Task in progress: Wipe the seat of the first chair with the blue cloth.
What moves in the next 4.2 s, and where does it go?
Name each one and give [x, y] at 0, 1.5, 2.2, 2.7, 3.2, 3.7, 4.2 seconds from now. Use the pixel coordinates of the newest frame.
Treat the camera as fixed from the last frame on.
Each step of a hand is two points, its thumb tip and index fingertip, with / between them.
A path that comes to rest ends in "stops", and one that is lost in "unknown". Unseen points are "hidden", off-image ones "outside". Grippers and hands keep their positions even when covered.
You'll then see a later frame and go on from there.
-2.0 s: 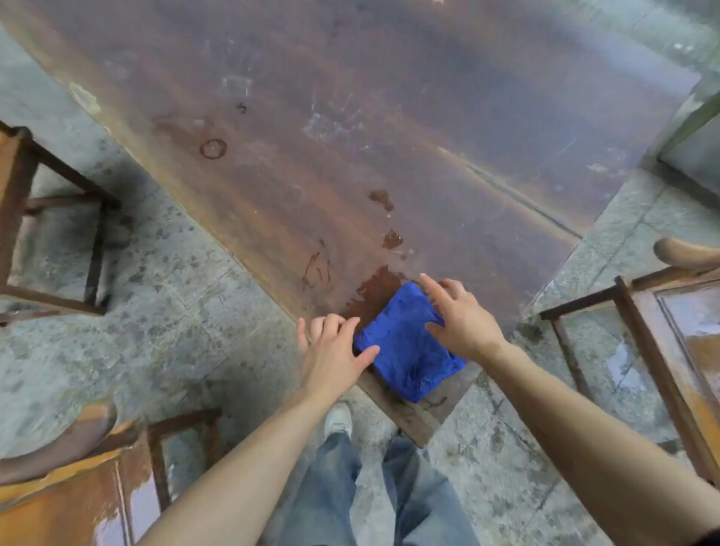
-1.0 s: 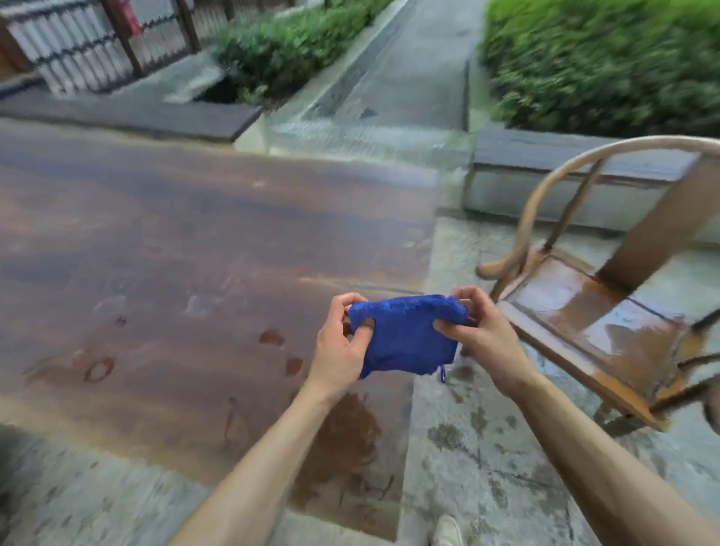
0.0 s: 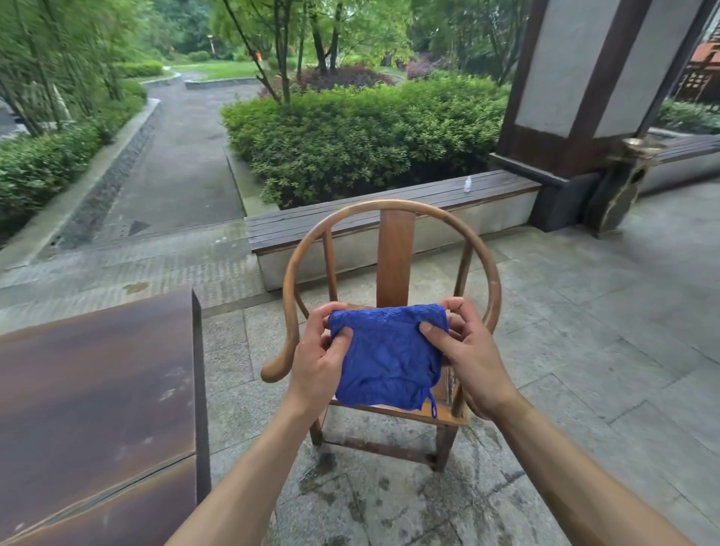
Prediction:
blue cloth: [387, 355] [355, 384] [359, 386] [366, 342] [362, 310] [362, 343] [371, 389]
left hand: [345, 328]/[350, 311] [339, 373]/[338, 363] [362, 401]/[363, 380] [370, 347]/[369, 333] [363, 310]/[358, 304] [361, 354]/[360, 341] [372, 417]/[378, 393]
right hand: [419, 324]/[432, 313] [367, 375]/[369, 366] [409, 372]/[424, 367] stops

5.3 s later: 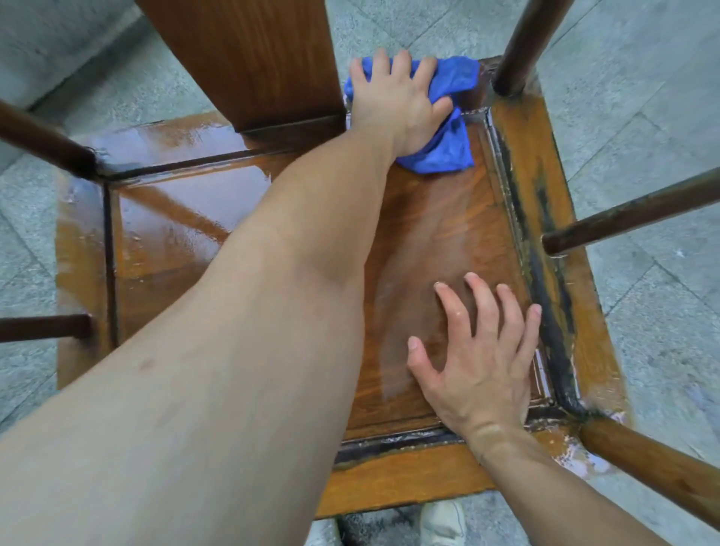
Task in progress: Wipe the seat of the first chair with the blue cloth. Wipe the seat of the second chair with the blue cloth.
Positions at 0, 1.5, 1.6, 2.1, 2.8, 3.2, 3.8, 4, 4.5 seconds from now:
blue cloth: [439, 113] [482, 155] [504, 144] [534, 171] [150, 393] [395, 399] outside outside hidden
left hand: [438, 106]/[416, 76] [534, 197]/[494, 135] [545, 185]/[524, 132] [519, 217]/[553, 193] [205, 435]/[183, 386] [461, 506]/[441, 427] outside outside unknown
right hand: [420, 336]/[450, 285] [447, 350]/[496, 299] [443, 351]/[490, 298] [445, 349]/[485, 300] [455, 351]/[481, 309] [465, 380]/[483, 331] [435, 539]/[399, 513] outside unknown

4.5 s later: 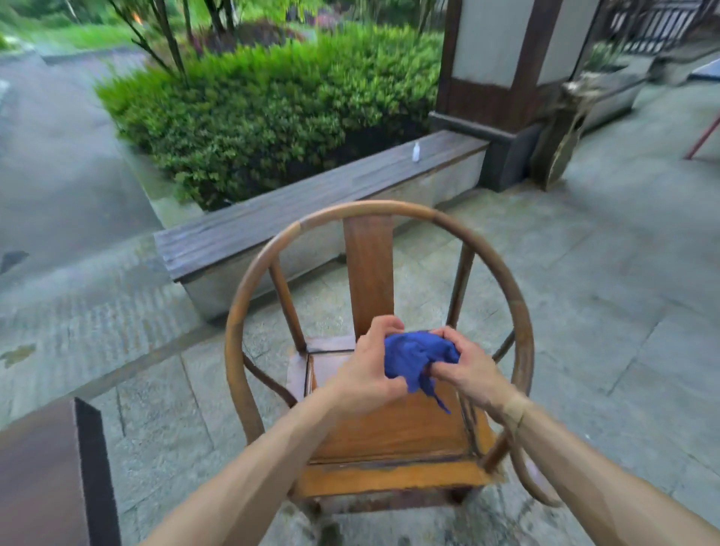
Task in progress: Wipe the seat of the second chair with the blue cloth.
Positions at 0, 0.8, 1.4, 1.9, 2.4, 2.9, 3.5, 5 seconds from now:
blue cloth: [417, 356] [539, 292] hidden hidden hidden hidden hidden hidden
left hand: [410, 383]/[405, 333] [519, 311]/[521, 247] unknown
right hand: [430, 375]/[421, 350] [555, 297]/[585, 251] unknown

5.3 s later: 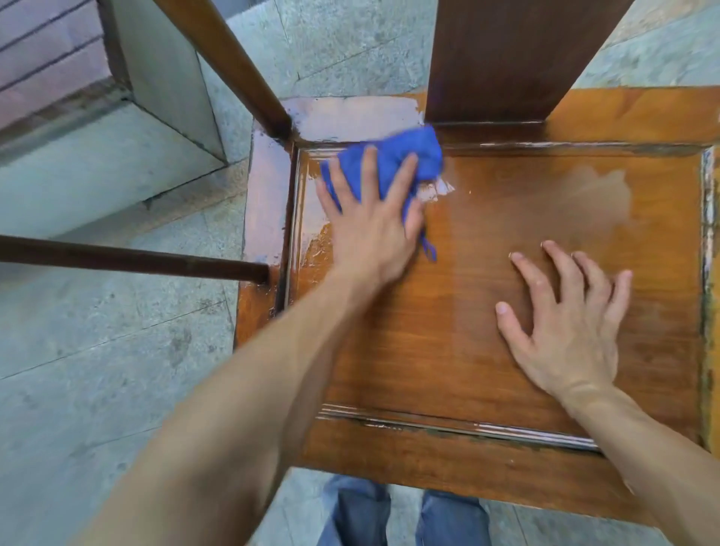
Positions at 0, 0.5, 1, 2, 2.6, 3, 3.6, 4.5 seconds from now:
blue cloth: [385, 169] [363, 85] [366, 390] [675, 88] [346, 292] [358, 194] outside [440, 229]
left hand: [407, 193]/[399, 154] [364, 126]/[353, 105] [386, 451]/[361, 393] [683, 86]/[644, 84] [358, 337]/[331, 302] [391, 218]/[359, 187] outside [434, 269]/[427, 229]
right hand: [507, 306]/[523, 259] [505, 305]/[521, 258] [530, 317]/[546, 270] [560, 327]/[581, 282] [561, 332]/[584, 284] [562, 331]/[583, 284] [559, 333]/[584, 292] [563, 330]/[587, 283]

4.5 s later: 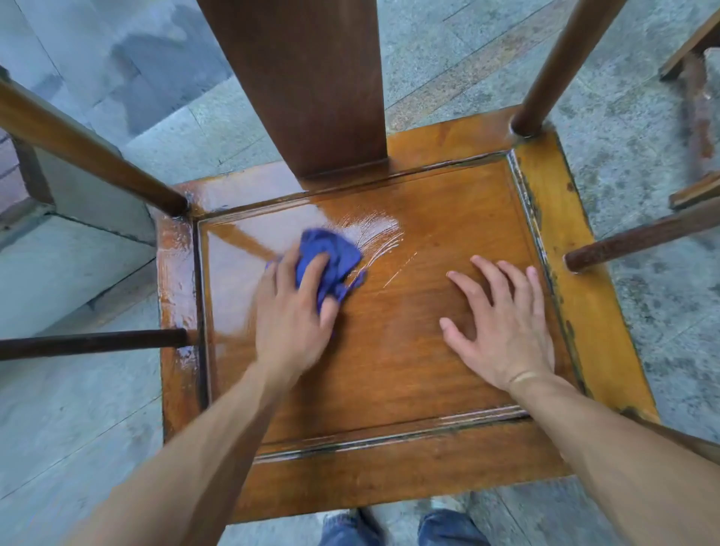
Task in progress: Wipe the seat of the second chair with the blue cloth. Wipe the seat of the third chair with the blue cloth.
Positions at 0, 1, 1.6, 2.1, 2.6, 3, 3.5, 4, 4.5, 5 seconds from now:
blue cloth: [326, 259] [567, 160] [404, 218] [343, 260] [524, 177] [547, 374] [355, 451] [312, 508] hidden hidden
left hand: [328, 294]/[318, 262] [573, 208]/[580, 168] [405, 260]/[401, 230] [376, 277]/[355, 245] [521, 219]/[515, 189] [540, 439]/[549, 406] [335, 501]/[341, 452] [308, 533]/[303, 484] unknown
right hand: [448, 319]/[459, 274] [531, 321]/[557, 288] [525, 331]/[542, 296] [522, 313]/[521, 286] [553, 299]/[571, 276] [611, 302]/[571, 291] [516, 349]/[498, 330] [489, 427]/[469, 375] unknown

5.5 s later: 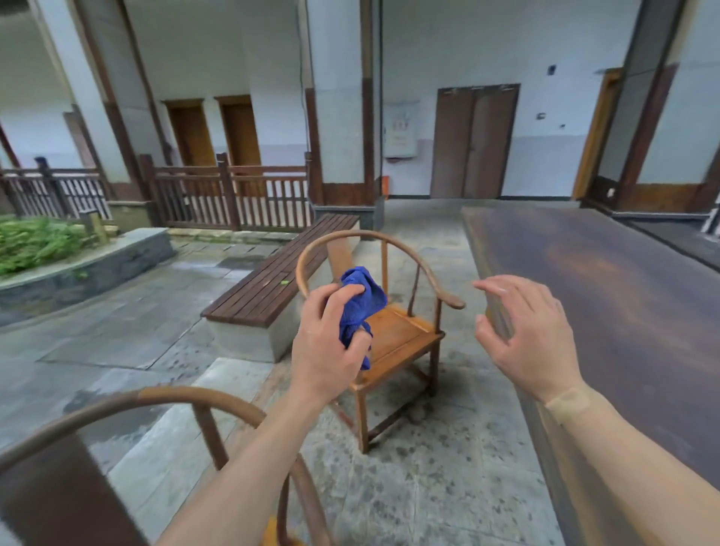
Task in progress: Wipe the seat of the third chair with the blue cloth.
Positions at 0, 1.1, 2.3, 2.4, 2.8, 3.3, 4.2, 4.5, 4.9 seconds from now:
blue cloth: [360, 306] [399, 228] [369, 225] [363, 228] [350, 257] [361, 343] [328, 326] [325, 324] [362, 348]
left hand: [361, 325]/[362, 288] [399, 236]/[396, 221] [372, 229]/[365, 221] [366, 232]/[358, 225] [355, 262]/[347, 256] [368, 344]/[358, 342] [332, 329]/[328, 328] [331, 327]/[327, 328] [372, 352]/[367, 347]
right hand: [487, 315]/[482, 284] [458, 235]/[456, 224] [399, 225]/[395, 219] [391, 228]/[387, 222] [379, 254]/[377, 250] [391, 329]/[390, 324] [381, 332]/[378, 326] stops

